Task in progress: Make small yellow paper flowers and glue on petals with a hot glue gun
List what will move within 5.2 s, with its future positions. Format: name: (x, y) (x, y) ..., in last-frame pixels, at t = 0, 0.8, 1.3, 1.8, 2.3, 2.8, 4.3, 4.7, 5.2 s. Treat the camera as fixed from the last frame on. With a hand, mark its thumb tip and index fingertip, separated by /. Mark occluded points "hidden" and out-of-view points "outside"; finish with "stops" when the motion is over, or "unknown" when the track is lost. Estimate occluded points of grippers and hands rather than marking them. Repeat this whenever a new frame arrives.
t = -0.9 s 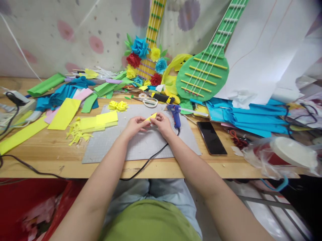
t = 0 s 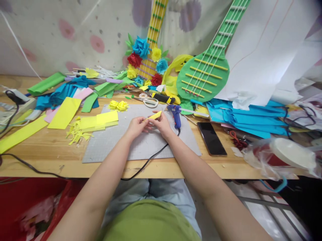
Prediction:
narrow folded yellow paper strip: (154, 116) (151, 118) (147, 115) (144, 111) stops
small yellow paper rectangle: (107, 118) (107, 118) (107, 118) (107, 118) (107, 118) (110, 116) (145, 122) stops
left hand: (150, 120)/(149, 122) (139, 114)/(138, 118) (141, 116)/(138, 114) (136, 107)/(134, 104) (115, 113)/(112, 113) (107, 119)/(109, 117) (137, 124)/(137, 118) (139, 123)/(137, 118) (139, 123)/(136, 115)
right hand: (149, 119)/(153, 112) (159, 113)/(159, 113) (159, 113)/(160, 113) (159, 113)/(160, 114) (158, 114)/(159, 114) (158, 114)/(159, 115) (154, 125)/(152, 119) (154, 123)/(153, 118) (153, 121)/(155, 113)

